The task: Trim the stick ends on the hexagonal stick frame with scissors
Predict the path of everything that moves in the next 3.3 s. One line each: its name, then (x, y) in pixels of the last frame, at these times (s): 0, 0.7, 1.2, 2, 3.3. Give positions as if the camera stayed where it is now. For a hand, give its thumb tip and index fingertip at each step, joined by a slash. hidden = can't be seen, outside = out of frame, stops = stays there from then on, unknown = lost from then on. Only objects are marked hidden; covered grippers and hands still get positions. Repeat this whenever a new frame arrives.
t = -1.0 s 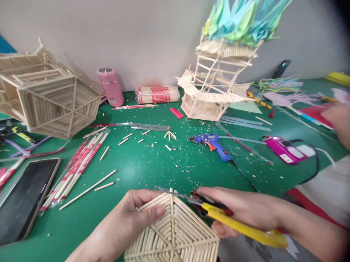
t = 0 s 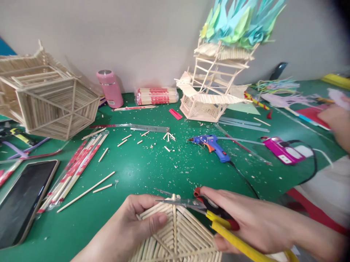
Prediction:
scissors with red and yellow handles: (213, 215) (216, 219) (216, 216) (218, 217) (217, 225)
left hand: (171, 214)/(175, 211) (179, 221)/(186, 213) (177, 218)/(182, 209) (179, 218)/(187, 212) unknown
right hand: (215, 242)/(204, 214) (224, 230)/(206, 214) (225, 247)/(201, 214) (224, 255)/(207, 217) (222, 243)/(207, 220)

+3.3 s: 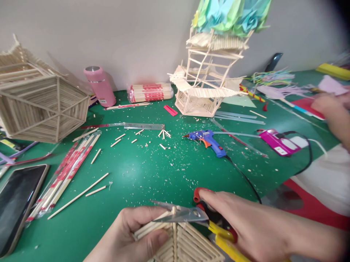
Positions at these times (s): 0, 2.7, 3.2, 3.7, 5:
flat hexagonal stick frame: hidden hidden hidden (167, 245) (160, 247)
scissors with red and yellow handles: (213, 223) (198, 210) (198, 209) (198, 208) (197, 205)
right hand: (219, 241)/(204, 218) (203, 212)/(186, 194) (203, 217)/(188, 197) (202, 218)/(185, 196) (205, 225)/(187, 203)

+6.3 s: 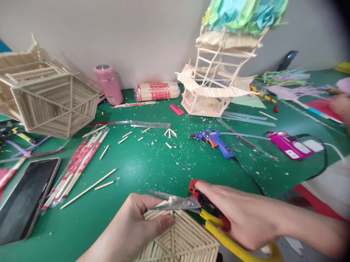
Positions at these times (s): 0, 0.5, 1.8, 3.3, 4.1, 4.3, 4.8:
flat hexagonal stick frame: (174, 242) (179, 242) (176, 245) (174, 241) (172, 244) (168, 231) (173, 227)
scissors with red and yellow handles: (207, 212) (208, 217) (208, 218) (203, 211) (201, 208) (200, 201) (200, 200)
left hand: (184, 218)/(190, 210) (182, 223)/(188, 212) (185, 224)/(186, 212) (177, 217)/(184, 220) (176, 220)/(181, 226) (172, 210)/(182, 203) (174, 209)/(180, 217)
right hand: (220, 228)/(198, 205) (222, 237)/(204, 212) (230, 243)/(205, 223) (216, 222)/(206, 205) (211, 217)/(199, 201) (212, 214)/(197, 196) (214, 222)/(196, 193)

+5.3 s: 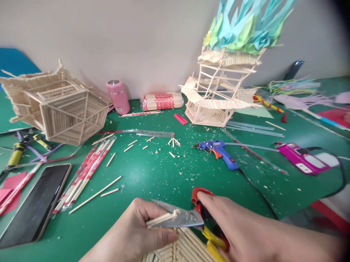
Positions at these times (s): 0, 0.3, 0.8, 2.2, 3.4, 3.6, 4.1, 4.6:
flat hexagonal stick frame: (178, 250) (177, 251) (167, 242) (161, 185) (163, 179) stops
scissors with red and yellow handles: (205, 226) (203, 224) (198, 208) (195, 204) (194, 198) stops
left hand: (184, 239)/(191, 243) (182, 239)/(178, 257) (173, 215)/(182, 208) (150, 201)/(159, 198) (165, 186)/(167, 183) stops
right hand: (216, 246)/(204, 223) (213, 240)/(204, 218) (201, 220)/(188, 199) (200, 219)/(200, 201) (195, 216)/(194, 195) (195, 213)/(194, 192) (196, 212)/(196, 198) (198, 216)/(198, 199)

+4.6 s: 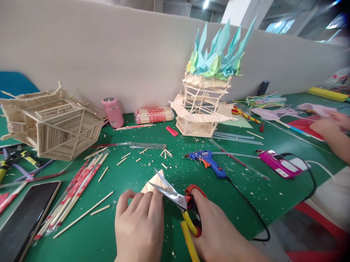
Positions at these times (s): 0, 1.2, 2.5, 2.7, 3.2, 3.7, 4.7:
flat hexagonal stick frame: (153, 188) outside (154, 243) (156, 238) (155, 232) (155, 232) (152, 234)
scissors with red and yellow handles: (186, 208) (201, 232) (188, 212) (189, 214) (188, 213) (188, 214) (185, 211)
left hand: (156, 196)/(159, 196) (169, 240)/(175, 250) (162, 212)/(159, 220) (161, 212)/(159, 221) (160, 212)/(163, 212) (160, 210)/(162, 211) (159, 207)/(158, 216)
right hand: (188, 227)/(188, 209) (209, 247)/(194, 230) (196, 229)/(180, 201) (198, 230)/(181, 200) (190, 191)/(187, 200) (191, 200)/(183, 200) (206, 220)/(190, 209)

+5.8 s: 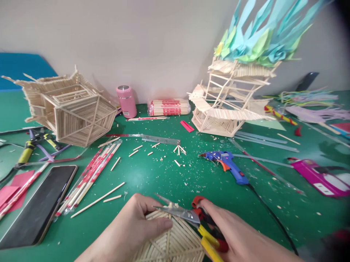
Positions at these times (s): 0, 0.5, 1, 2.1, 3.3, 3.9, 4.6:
flat hexagonal stick frame: (167, 244) outside outside outside outside outside outside
scissors with red and yellow handles: (202, 226) (206, 244) (207, 253) (211, 254) (209, 252) (205, 247) (207, 248)
left hand: (172, 224)/(180, 230) (176, 250)/(178, 256) outside/(182, 261) (177, 259)/outside (180, 261)/(186, 259) (177, 252)/(172, 261) (177, 257)/(185, 248)
right hand: (206, 242)/(197, 227) outside/(191, 228) outside/(201, 255) outside/(199, 246) outside/(200, 247) outside/(198, 231) outside/(202, 247)

